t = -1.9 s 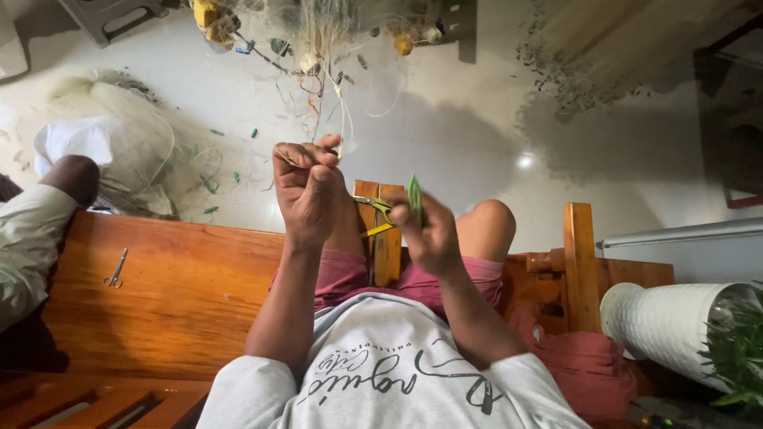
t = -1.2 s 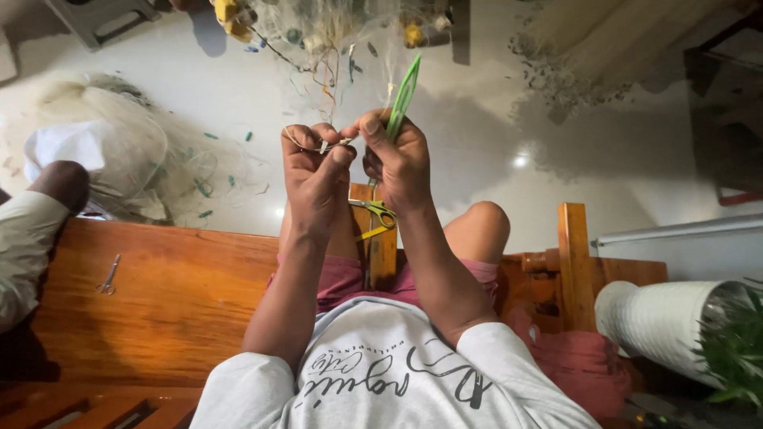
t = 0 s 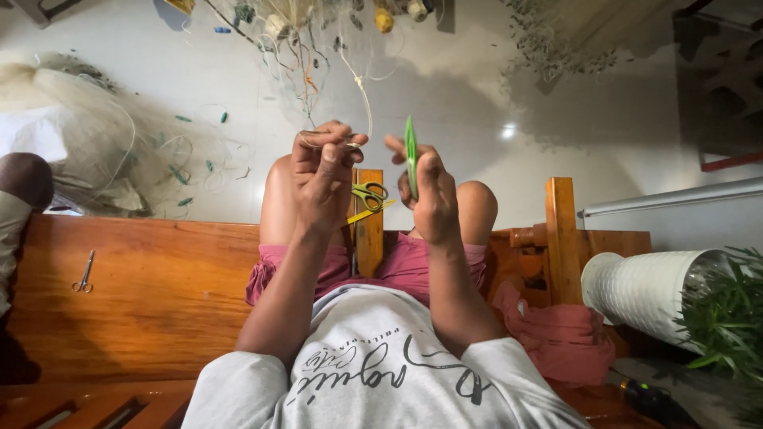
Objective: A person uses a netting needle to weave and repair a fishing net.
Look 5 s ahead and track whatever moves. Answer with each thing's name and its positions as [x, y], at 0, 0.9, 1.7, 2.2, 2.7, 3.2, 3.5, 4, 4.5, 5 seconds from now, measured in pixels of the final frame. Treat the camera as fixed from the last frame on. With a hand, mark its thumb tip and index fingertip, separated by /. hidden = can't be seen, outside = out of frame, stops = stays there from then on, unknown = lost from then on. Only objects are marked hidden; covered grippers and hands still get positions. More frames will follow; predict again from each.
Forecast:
green netting needle: [411, 155] [384, 225] [384, 149] [392, 157] [380, 146] [373, 154] [376, 146] [549, 234] [668, 318] [679, 277]
fishing net with white edge line: [358, 81] [331, 72] [385, 71] [359, 63] [369, 65] [357, 68] [368, 66] [360, 66] [362, 67] [333, 79]
left hand: [330, 147]/[334, 138] [326, 145]/[303, 139] [366, 185]/[342, 153] [364, 192]/[334, 155] [352, 195]/[334, 154] [343, 204]/[324, 156] [346, 204]/[329, 154] [386, 182]/[356, 153] [371, 163]/[344, 157] [339, 152]/[311, 158]
right hand: [433, 158]/[396, 142] [401, 224]/[375, 232] [390, 165]/[392, 154] [408, 175]/[433, 141] [399, 162]/[429, 130] [393, 166]/[421, 133] [400, 164]/[432, 130] [514, 173]/[522, 132] outside/[728, 366] [758, 319]/[700, 296]

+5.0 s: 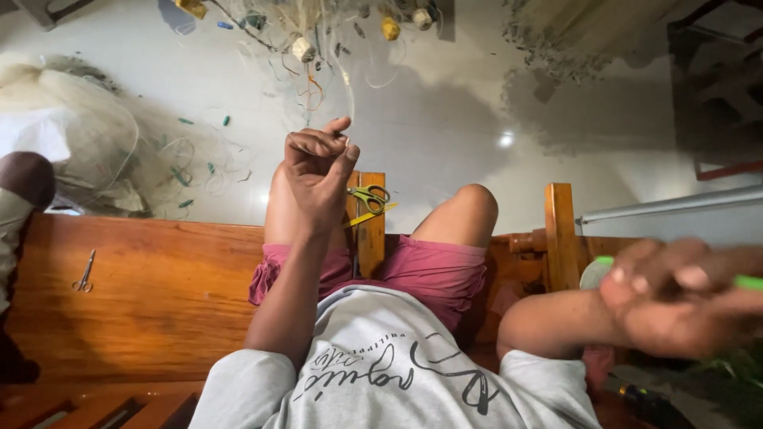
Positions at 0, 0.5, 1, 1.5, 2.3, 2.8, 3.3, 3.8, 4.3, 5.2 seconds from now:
green netting needle: [680, 272] [504, 72] [383, 116] [337, 138] [361, 148] [373, 153] [362, 149] [429, 252] [404, 264] [529, 131]
fishing net with white edge line: [346, 77] [339, 83] [344, 90] [363, 84] [352, 89] [358, 95] [366, 92] [369, 87] [357, 89] [354, 95]
left hand: [350, 149]/[322, 154] [335, 151]/[307, 156] [343, 159]/[309, 160] [368, 154]/[344, 156] [335, 150]/[315, 149] [316, 152]/[319, 156] [296, 149]/[326, 154] [327, 171]/[347, 162] [340, 162]/[318, 161] [335, 167]/[311, 167]
right hand: [755, 310]/[699, 290] [528, 90]/[524, 75] [389, 117]/[376, 116] [355, 133]/[345, 119] [447, 229]/[455, 276] [394, 154]/[384, 151] [383, 156]/[379, 127] [424, 267]/[424, 243] [385, 279]/[374, 266] [512, 126]/[489, 120]

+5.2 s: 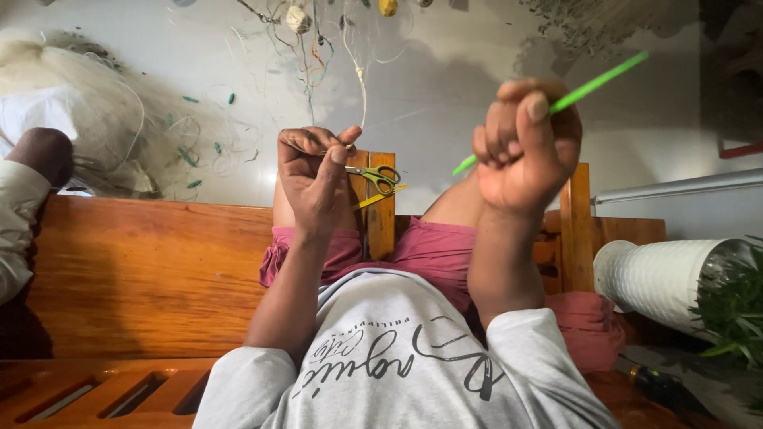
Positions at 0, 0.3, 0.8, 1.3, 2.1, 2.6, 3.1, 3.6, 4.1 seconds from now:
green netting needle: [552, 111] [526, 92] [421, 309] [380, 140] [348, 156] [401, 179] [562, 167] [514, 237] [405, 316]
fishing net with white edge line: [359, 73] [356, 77] [342, 73] [348, 78] [369, 62] [347, 66] [348, 76] [369, 86] [341, 65]
left hand: [339, 151]/[314, 152] [340, 148]/[312, 155] [359, 161]/[308, 158] [276, 162]/[301, 160] [279, 156]/[334, 152] [332, 149]/[303, 148] [337, 152]/[301, 155] [347, 142]/[342, 126] [361, 149]/[326, 144]
right hand: [533, 106]/[507, 98] [519, 76]/[496, 84] [428, 357]/[379, 291] [380, 135]/[374, 126] [352, 156]/[343, 137] [391, 194]/[394, 179] [534, 171]/[502, 164] [463, 248]/[451, 243] [403, 339]/[375, 289]

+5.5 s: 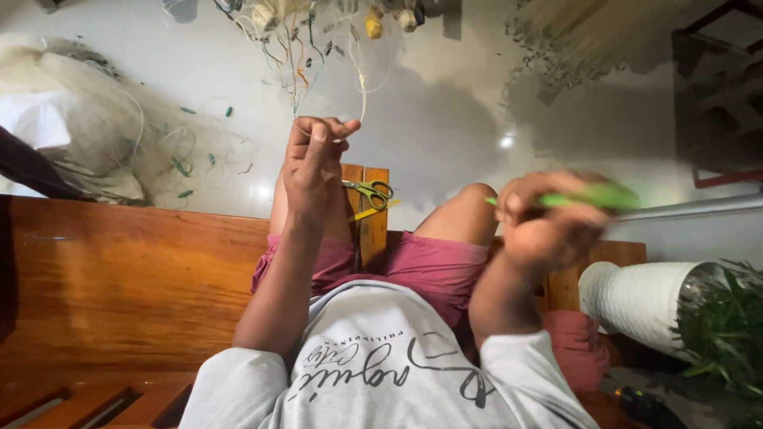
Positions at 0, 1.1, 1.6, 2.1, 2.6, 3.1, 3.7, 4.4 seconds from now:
green netting needle: [566, 199] [381, 146] [375, 130] [466, 154] [612, 265] [650, 253] [633, 191] [368, 133]
fishing net with white edge line: [361, 80] [342, 81] [370, 76] [363, 69] [300, 66] [348, 89] [325, 93] [346, 104]
left hand: [320, 128]/[324, 135] [310, 150]/[293, 145] [337, 144]/[315, 140] [350, 137]/[319, 144] [269, 132]/[256, 139] [330, 146]/[306, 142] [310, 143]/[285, 146] [333, 157]/[303, 157]
right hand: [601, 227]/[526, 198] [399, 155]/[387, 136] [391, 141]/[384, 124] [445, 151]/[453, 129] [654, 303]/[694, 284] [739, 295]/outside [703, 187]/[710, 145] [381, 133]/[374, 122]

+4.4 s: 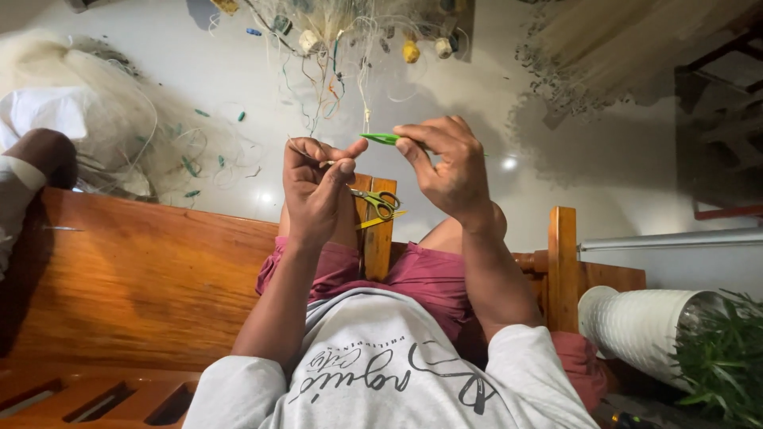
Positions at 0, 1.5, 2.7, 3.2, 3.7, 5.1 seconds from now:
green netting needle: [386, 139] [399, 175] [497, 235] [391, 194] [446, 258] [381, 271]
fishing net with white edge line: [366, 112] [366, 102] [394, 103] [370, 97] [380, 114] [372, 101]
left hand: [350, 161]/[321, 160] [342, 148]/[319, 146] [335, 160]/[342, 155] [356, 160]/[324, 164] [351, 164]/[326, 167] [375, 157]/[355, 149]
right hand: [398, 140]/[393, 129] [410, 186]/[397, 172] [515, 261]/[521, 236] [377, 208]/[368, 201] [416, 272]/[396, 246] [390, 324]/[363, 242]

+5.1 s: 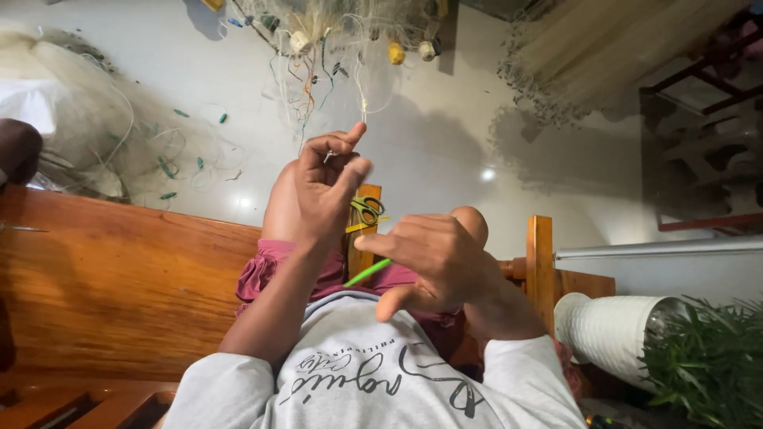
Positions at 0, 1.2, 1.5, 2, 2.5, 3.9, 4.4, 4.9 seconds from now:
green netting needle: [372, 271] [388, 174] [568, 246] [399, 189] [419, 103] [466, 105] [484, 110] [475, 107]
fishing net with white edge line: [364, 105] [397, 108] [382, 112] [386, 108] [401, 123] [404, 82] [424, 85] [414, 91]
left hand: [365, 160]/[346, 151] [372, 133]/[379, 137] [343, 131]/[350, 139] [370, 131]/[345, 143] [367, 159]/[348, 150] [338, 88]/[332, 70] [389, 83]/[382, 72] [398, 118]/[377, 94]
right hand: [380, 323]/[353, 242] [380, 202]/[367, 177] [603, 261]/[573, 236] [380, 196]/[371, 188] [424, 74]/[371, 75] [448, 81]/[444, 85] [465, 85]/[461, 89] [459, 82]/[455, 86]

